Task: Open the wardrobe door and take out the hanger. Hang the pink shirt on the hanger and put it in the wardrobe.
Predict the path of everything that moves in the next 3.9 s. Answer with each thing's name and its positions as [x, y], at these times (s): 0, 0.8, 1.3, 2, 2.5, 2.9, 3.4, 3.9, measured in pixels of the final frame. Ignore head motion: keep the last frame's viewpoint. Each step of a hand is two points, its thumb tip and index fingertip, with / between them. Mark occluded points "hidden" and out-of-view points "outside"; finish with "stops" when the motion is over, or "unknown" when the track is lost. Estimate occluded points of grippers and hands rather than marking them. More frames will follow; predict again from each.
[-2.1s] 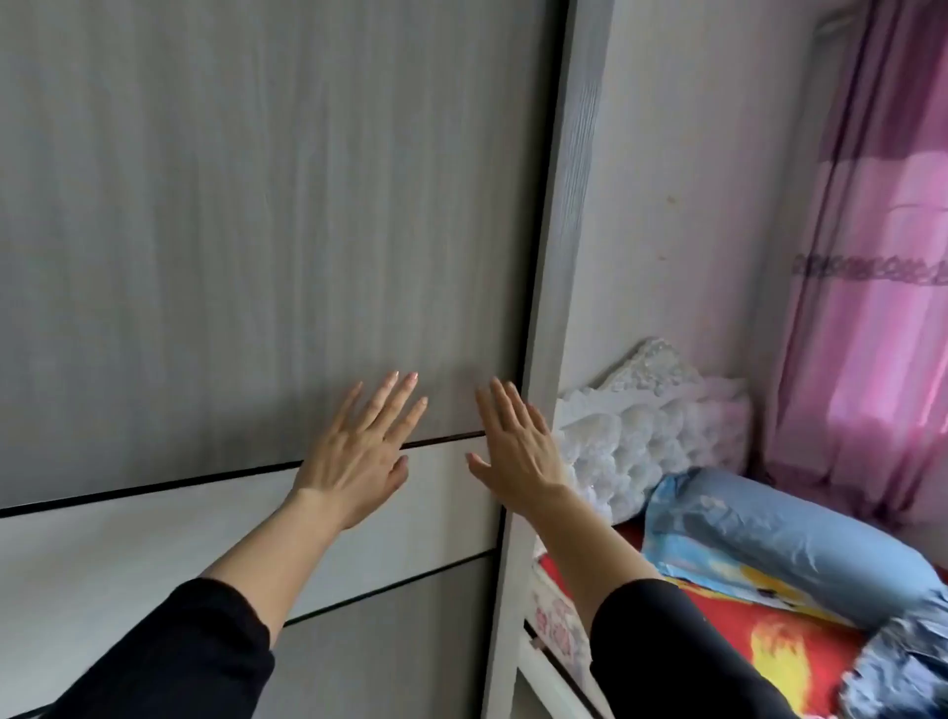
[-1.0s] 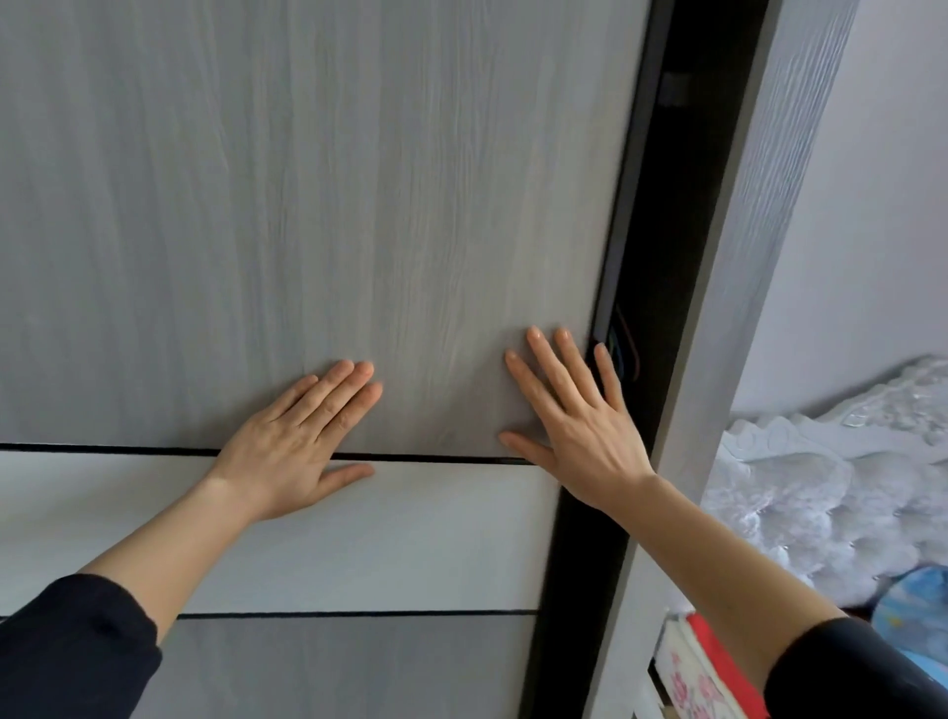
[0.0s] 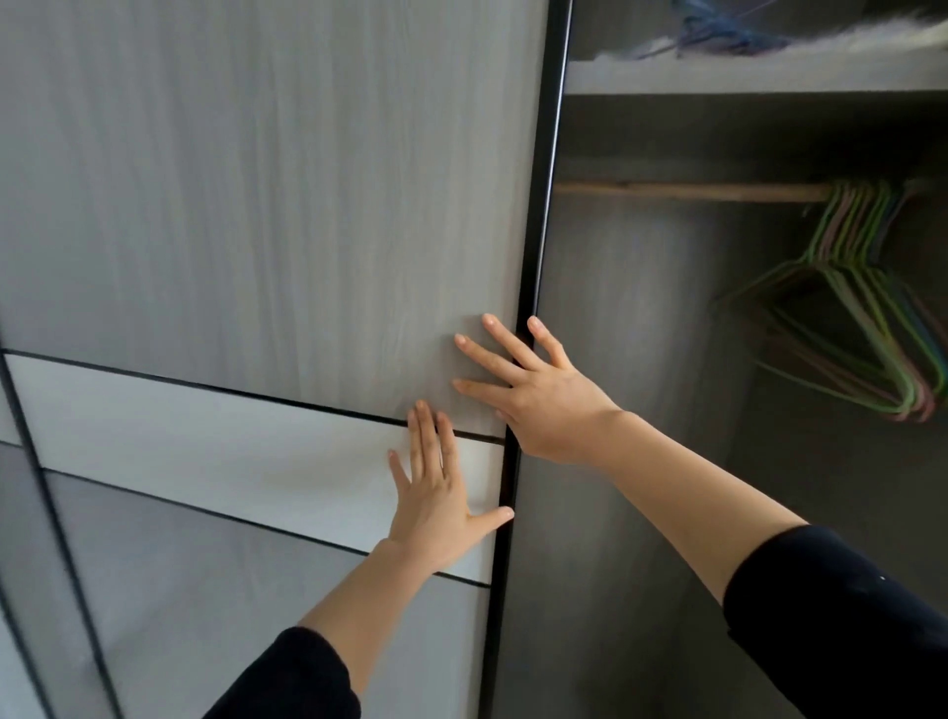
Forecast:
grey sliding wardrobe door: [274, 341] [125, 323] [88, 319] hidden hidden hidden hidden hidden
green hanger: [822, 319] [822, 319] [822, 319] [822, 319] [814, 334] [809, 341] [795, 330] [835, 534]
left hand: [515, 506]/[429, 414] [316, 477]/[255, 391] [287, 469]/[244, 384] [574, 357]/[578, 292] [697, 248]/[711, 184] [668, 254]/[691, 193] [672, 253]/[694, 193] [726, 358]/[737, 322]
right hand: [507, 402]/[455, 372] [303, 369]/[298, 314] [266, 342]/[246, 293] [625, 347]/[639, 310] [803, 283]/[803, 264] [813, 273]/[813, 268] [767, 235]/[773, 250] [791, 411]/[789, 418]

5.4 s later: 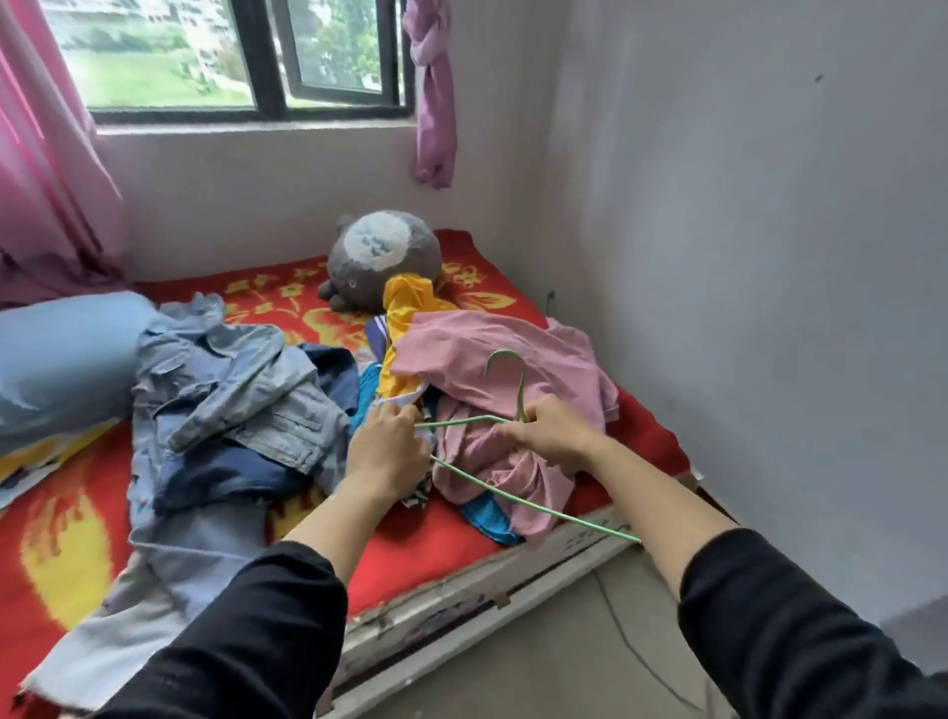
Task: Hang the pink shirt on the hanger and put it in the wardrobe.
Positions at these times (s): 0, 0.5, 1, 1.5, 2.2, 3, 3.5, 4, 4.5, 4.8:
green hanger: [518, 460] [633, 413] [641, 405] [625, 401] [597, 353] [475, 240] [439, 215] [428, 140] [449, 195] [457, 195]
pink button-up shirt: [496, 371] [496, 371] [496, 371] [503, 377] [506, 359] [363, 320] [396, 331] [377, 284] [408, 302] [411, 304]
left hand: [418, 432]/[413, 415] [544, 419]/[538, 416] [595, 460]/[608, 433] [590, 428]/[599, 426] [538, 252]/[541, 251] [291, 201]/[310, 183] [394, 262]/[369, 273] [371, 245]/[372, 211] [411, 232]/[393, 233] [404, 242]/[412, 244]
right hand: [503, 430]/[528, 445] [617, 374]/[617, 390] [635, 408]/[624, 396] [625, 415]/[612, 407] [564, 325]/[545, 311] [416, 194]/[427, 188] [393, 170]/[395, 171] [405, 59]/[413, 59] [426, 123]/[429, 120] [433, 124]/[440, 122]

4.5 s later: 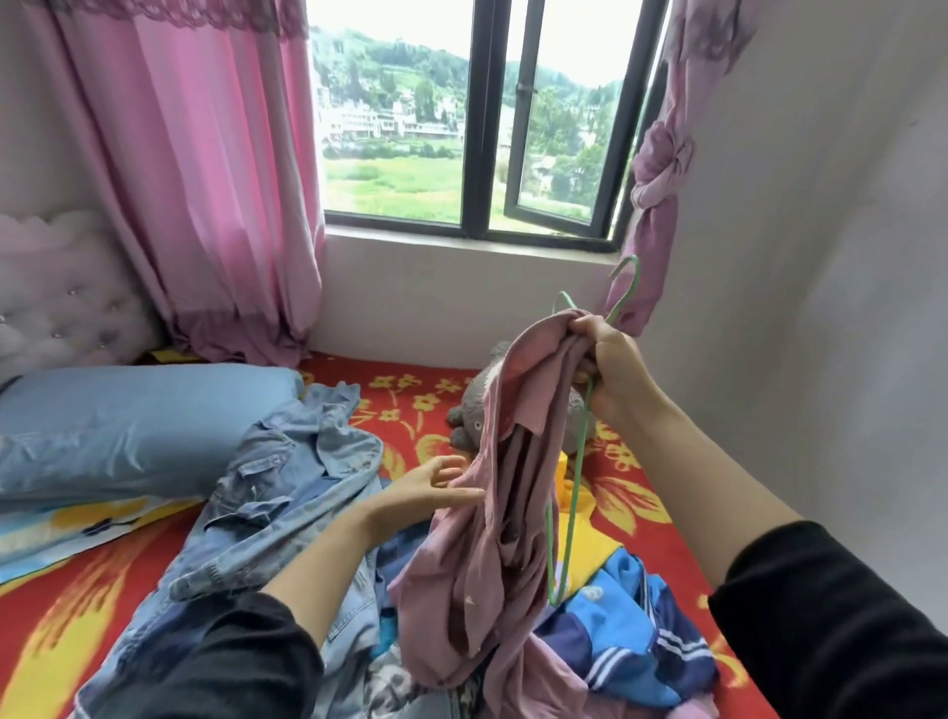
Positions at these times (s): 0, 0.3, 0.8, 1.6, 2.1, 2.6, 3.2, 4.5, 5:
green hanger: [578, 437] [590, 445] [592, 449] [627, 513] [623, 564] [570, 591] [561, 610] [534, 517] [513, 474]
pink button-up shirt: [496, 519] [500, 524] [503, 531] [482, 601] [481, 597] [491, 596] [491, 605] [460, 554] [455, 546]
left hand: [484, 493]/[474, 463] [482, 486]/[498, 488] [511, 494]/[516, 491] [405, 416]/[411, 425] [463, 415]/[444, 444] [515, 461]/[504, 472] [451, 469]/[456, 478] [412, 450]/[412, 457] [384, 422]/[390, 422]
right hand: [571, 329]/[573, 331] [579, 335]/[588, 339] [568, 348]/[576, 351] [621, 438]/[609, 464] [600, 491]/[602, 525] [532, 490]/[534, 529] [508, 525]/[507, 525] [693, 489]/[680, 477] [678, 497]/[673, 490]

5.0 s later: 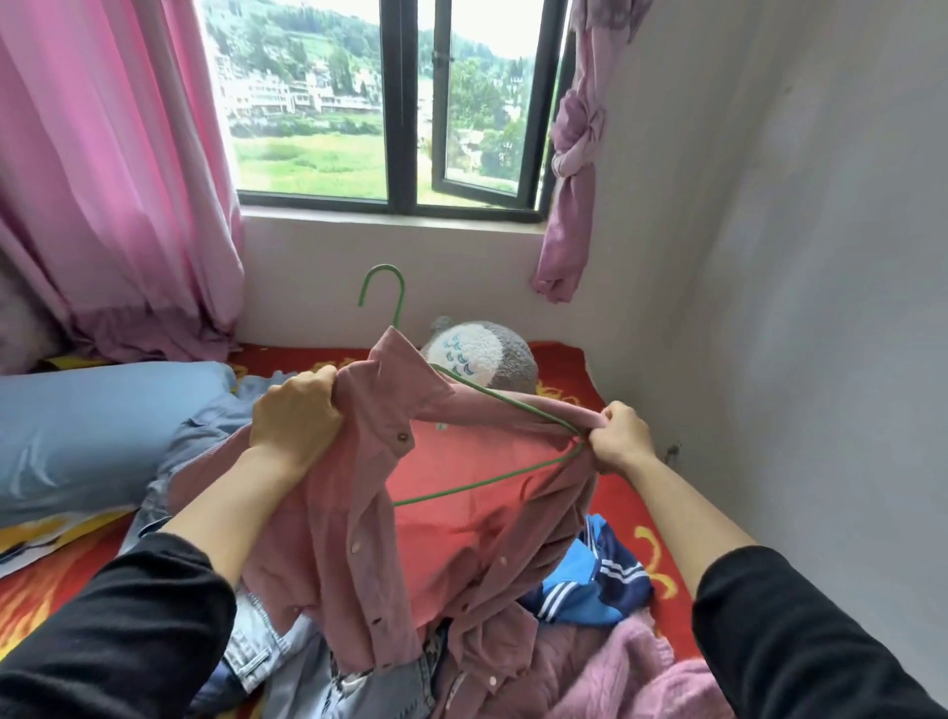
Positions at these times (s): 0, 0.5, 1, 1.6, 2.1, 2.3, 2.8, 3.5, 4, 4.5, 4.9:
green hanger: [452, 430] [399, 407] [295, 314] outside hidden hidden hidden hidden hidden hidden hidden
pink button-up shirt: [407, 511] [403, 497] [306, 455] outside hidden hidden hidden hidden hidden hidden hidden
left hand: [320, 393]/[325, 393] [334, 353]/[336, 364] [175, 263]/[148, 302] unknown
right hand: [601, 434]/[597, 428] [434, 419]/[432, 418] [380, 292]/[370, 265] outside unknown

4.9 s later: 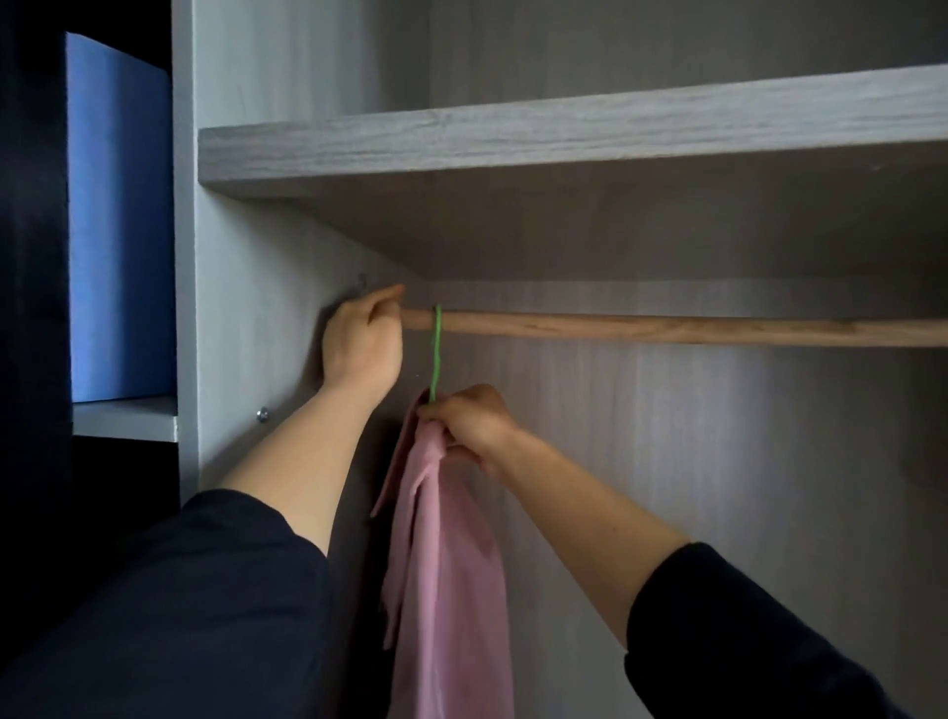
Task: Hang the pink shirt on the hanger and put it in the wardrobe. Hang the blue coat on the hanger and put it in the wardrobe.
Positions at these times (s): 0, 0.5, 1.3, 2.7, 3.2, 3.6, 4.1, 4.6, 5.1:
green hanger: [436, 378] [399, 415] hidden hidden hidden hidden hidden hidden hidden
pink button-up shirt: [444, 571] [400, 597] [529, 530] [529, 530] hidden hidden hidden hidden hidden
left hand: [387, 299]/[401, 285] [407, 297]/[411, 300] [920, 373]/[921, 316] outside unknown
right hand: [419, 414]/[422, 421] [402, 409]/[397, 423] outside outside unknown

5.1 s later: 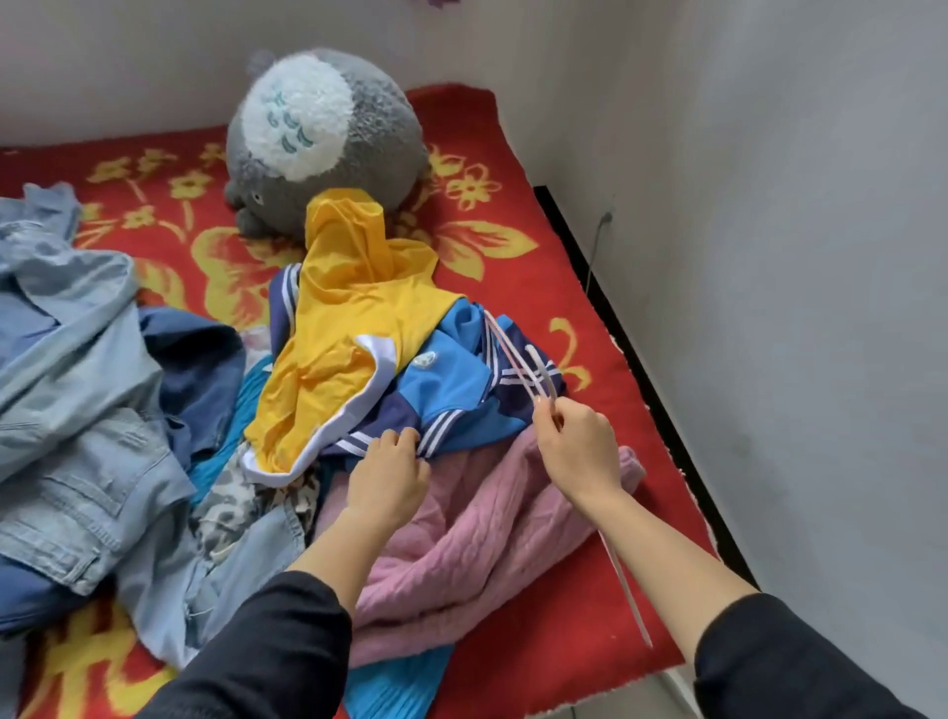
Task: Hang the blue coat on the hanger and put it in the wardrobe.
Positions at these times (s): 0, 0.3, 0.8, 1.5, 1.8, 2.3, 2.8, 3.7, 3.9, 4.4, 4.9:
pale pink hanger: [555, 437] [542, 418] [436, 324] outside outside outside outside [557, 122] [581, 118] [525, 228] [469, 311]
blue coat with white stripes: [444, 385] [448, 380] [402, 372] [237, 312] [287, 327] [205, 316] [248, 322] [294, 402] [297, 377] [280, 394] [282, 462]
left hand: [422, 455]/[411, 440] [430, 427]/[414, 420] [361, 312]/[370, 341] outside [165, 381]/[186, 386] outside unknown
right hand: [541, 399]/[553, 434] [537, 391]/[542, 420] [430, 349]/[414, 302] outside outside outside outside outside outside [472, 94]/[477, 135] [460, 189]/[499, 274]

